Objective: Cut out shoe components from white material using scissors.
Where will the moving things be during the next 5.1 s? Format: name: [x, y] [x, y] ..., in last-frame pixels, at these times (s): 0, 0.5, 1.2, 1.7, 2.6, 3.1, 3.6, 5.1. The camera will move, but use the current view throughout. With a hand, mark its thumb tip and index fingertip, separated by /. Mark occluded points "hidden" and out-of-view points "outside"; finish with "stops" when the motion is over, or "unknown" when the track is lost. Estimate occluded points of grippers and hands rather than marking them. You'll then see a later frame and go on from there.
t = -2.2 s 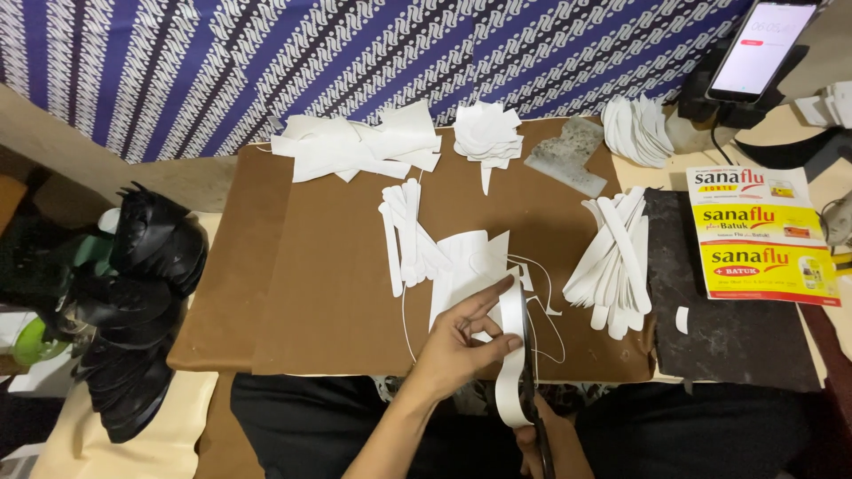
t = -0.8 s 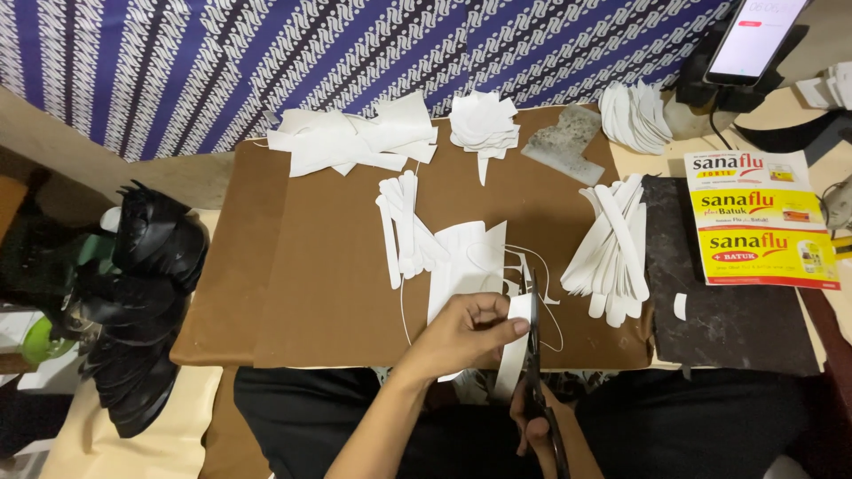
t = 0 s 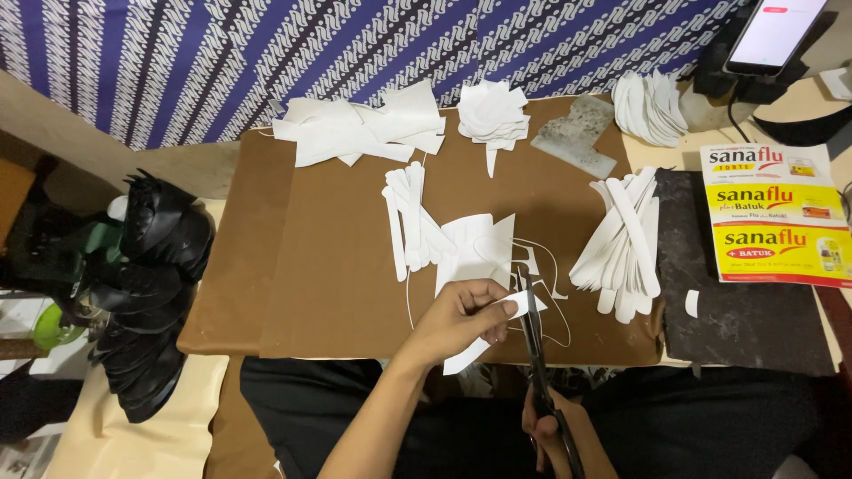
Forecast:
narrow white strip: [503, 317] [491, 321] [514, 283] [512, 300] [509, 294] [508, 284] [509, 286] [518, 291]
left hand: [515, 306]/[513, 315] [509, 310]/[500, 319] [519, 292]/[511, 277] [520, 306]/[510, 289] [514, 305]/[510, 274] [514, 305]/[510, 271] [516, 304]/[513, 260] [524, 319]/[520, 257]
right hand: [546, 413]/[524, 419] [547, 412]/[532, 440] [537, 396]/[516, 427] [531, 403]/[513, 407] [530, 407]/[524, 423] [523, 404]/[531, 422] [532, 410]/[519, 418] [541, 410]/[527, 415]

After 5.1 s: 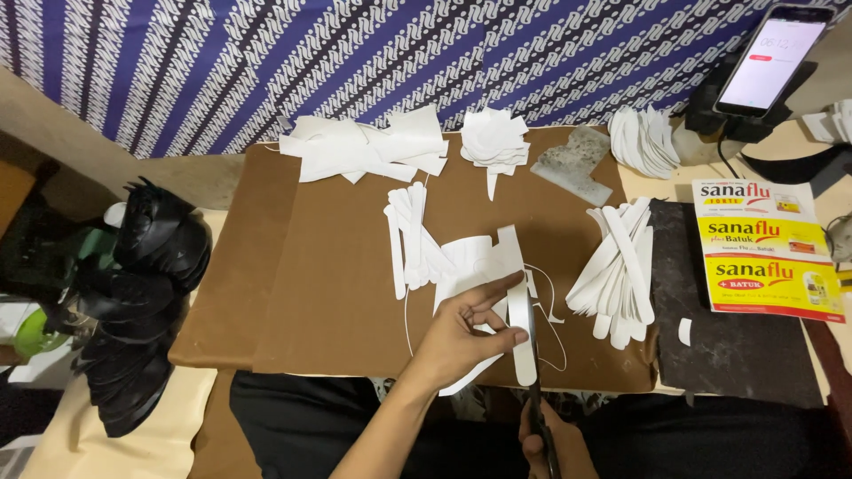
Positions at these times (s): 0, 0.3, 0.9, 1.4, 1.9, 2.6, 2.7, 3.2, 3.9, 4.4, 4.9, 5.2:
narrow white strip: [518, 309] [519, 308] [519, 318] [523, 330] [525, 349] [523, 354] [527, 358] [531, 371] [534, 349] [537, 331] [532, 337] [519, 334]
left hand: [523, 336]/[521, 276] [524, 336]/[521, 275] [526, 329]/[521, 267] [529, 339]/[523, 273] [529, 333]/[522, 269] [526, 332]/[518, 266] [530, 336]/[519, 293] [534, 345]/[528, 280] [533, 328]/[524, 340] [533, 324]/[530, 339] [536, 331]/[536, 345] [533, 332]/[532, 347]
right hand: [536, 428]/[522, 434] [527, 426]/[527, 439] [526, 425]/[518, 432] [534, 434]/[527, 437] [533, 424]/[519, 398] [529, 432]/[523, 404] [527, 431]/[525, 400] [534, 429]/[520, 398] [541, 431]/[523, 437] [546, 442]/[512, 418] [557, 439]/[517, 426] [555, 441]/[523, 443]

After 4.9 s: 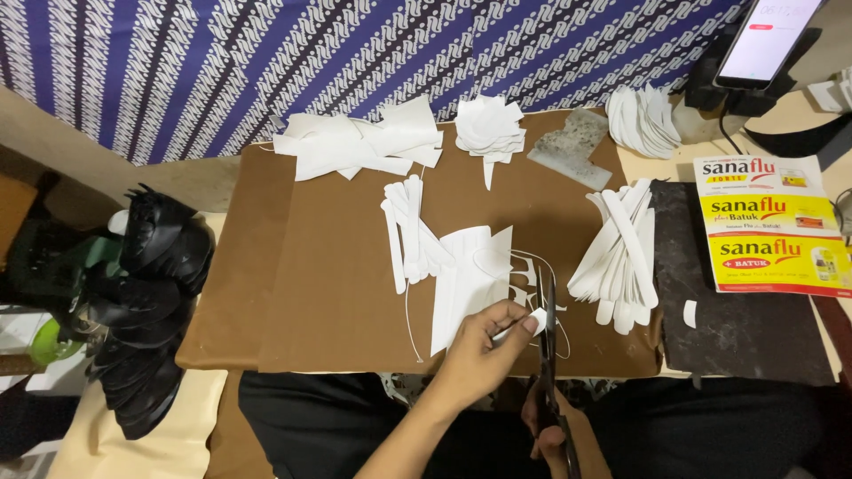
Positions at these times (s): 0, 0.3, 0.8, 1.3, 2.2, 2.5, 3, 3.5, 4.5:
black scissors: [549, 379] [544, 374] [539, 381] [546, 387] [598, 386] [565, 323] [517, 292] [534, 374] [586, 350]
narrow white strip: [526, 326] [513, 324] [504, 329] [478, 353] [430, 269] [417, 246] stops
pointed white sheet: [478, 282] [478, 282] [478, 282] [478, 282] [478, 282] [478, 282] [478, 282] [478, 282] [525, 335]
thin white trimmings: [530, 286] [530, 286] [530, 286] [530, 286] [530, 286] [530, 286] [498, 310] hidden hidden
left hand: [534, 319]/[534, 334] [531, 320]/[531, 336] [527, 334]/[518, 345] [506, 342]/[491, 351] [446, 244]/[435, 231] [524, 316]/[505, 262] [512, 337]/[511, 310] [517, 394]/[530, 378] [512, 321]/[511, 305]
right hand: [559, 427]/[521, 414] [557, 429]/[527, 431] [567, 431]/[516, 429] [575, 440]/[572, 447] [584, 406]/[583, 395] [551, 351]/[580, 327] [529, 316]/[533, 293] [541, 404]/[552, 370] [548, 360]/[556, 347]

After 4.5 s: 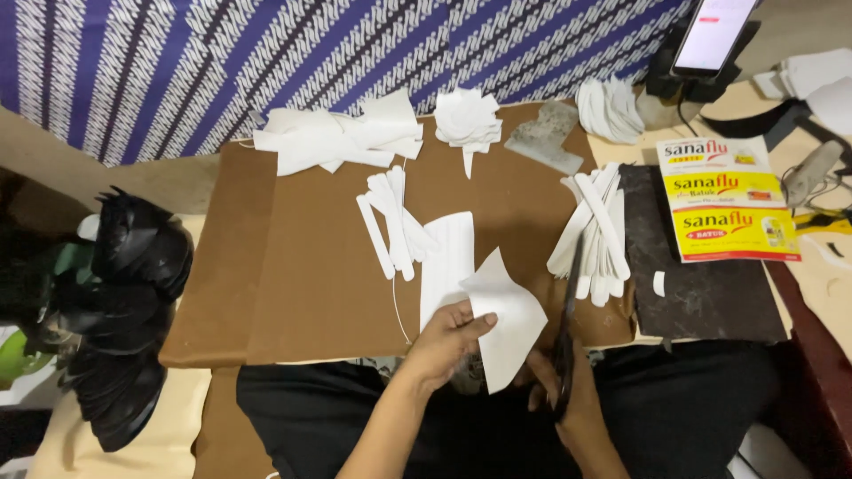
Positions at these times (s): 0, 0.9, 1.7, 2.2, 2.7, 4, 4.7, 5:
black scissors: [564, 339] [522, 379] [511, 369] stops
pointed white sheet: [503, 317] [477, 258] [498, 274] [507, 276] [509, 278] [500, 283] [499, 288] [497, 280]
left hand: [493, 315]/[492, 300] [480, 293]/[478, 241] [489, 302]/[488, 255] [493, 304]/[494, 258] [495, 305]/[495, 258] [496, 319]/[491, 260] [492, 316]/[486, 254] [490, 317]/[484, 254]
right hand: [529, 350]/[537, 338] [508, 406]/[499, 393] [507, 404]/[496, 399] [512, 397]/[497, 400] [505, 390]/[508, 415] [506, 385]/[508, 421] [510, 397]/[505, 420] [503, 393]/[509, 425]

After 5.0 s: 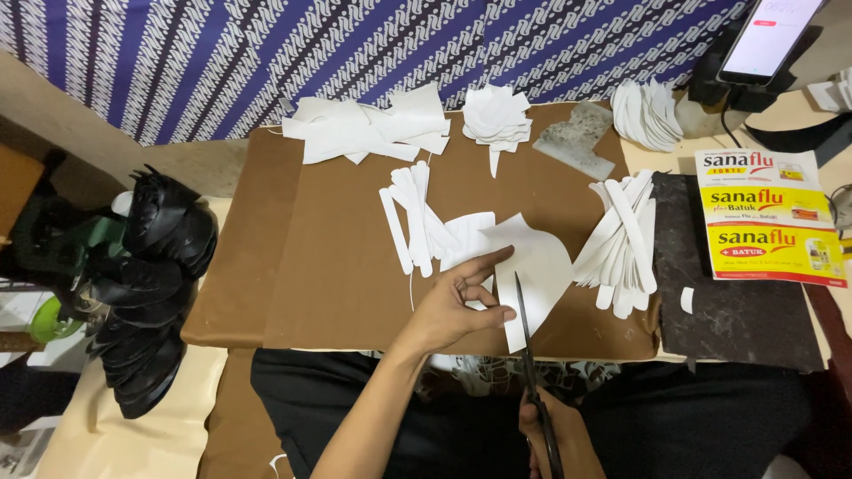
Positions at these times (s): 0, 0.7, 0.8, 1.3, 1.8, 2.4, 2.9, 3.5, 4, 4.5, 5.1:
pointed white sheet: [530, 275] [531, 279] [534, 290] [534, 287] [533, 273] [532, 279] [538, 274] [530, 265] [544, 280] [553, 267] [569, 290]
left hand: [512, 315]/[509, 251] [514, 311]/[508, 248] [516, 314]/[510, 252] [518, 314]/[512, 250] [514, 309]/[508, 247] [514, 315]/[506, 248] [519, 318]/[509, 255] [508, 298]/[499, 239] [519, 319]/[512, 255] [522, 285]/[504, 303] [519, 284]/[510, 296]
right hand: [519, 392]/[522, 425] [517, 395]/[516, 420] [517, 393]/[515, 414] [517, 388]/[520, 423] [519, 393]/[514, 415] [512, 385]/[509, 410] [520, 396]/[505, 399] [516, 402]/[509, 413] [524, 397]/[509, 386] [523, 395]/[510, 386] [537, 390]/[515, 389]

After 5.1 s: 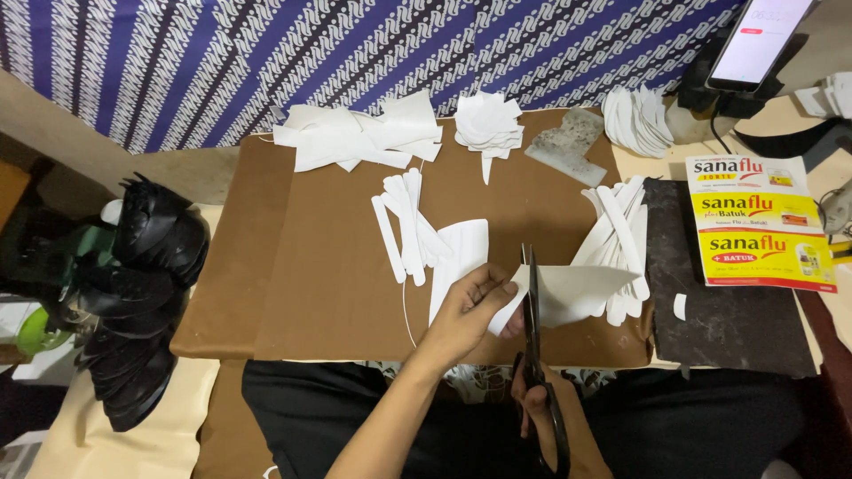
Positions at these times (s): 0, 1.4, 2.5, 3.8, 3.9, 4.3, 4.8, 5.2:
pointed white sheet: [566, 290] [522, 330] [529, 317] stops
narrow white strip: hidden [487, 290] [501, 277] [504, 273] stops
left hand: [517, 284]/[508, 297] [499, 297]/[499, 303] [507, 284]/[501, 269] [508, 290]/[508, 260] [509, 289]/[507, 258] [512, 292]/[508, 255] [517, 294]/[512, 244] [517, 298]/[513, 243]
right hand: [536, 390]/[514, 390] [537, 402]/[533, 422] [523, 388]/[503, 378] [527, 383]/[524, 404] [524, 378]/[524, 402] [525, 376]/[517, 390] [528, 388]/[508, 370] [510, 378]/[515, 391]

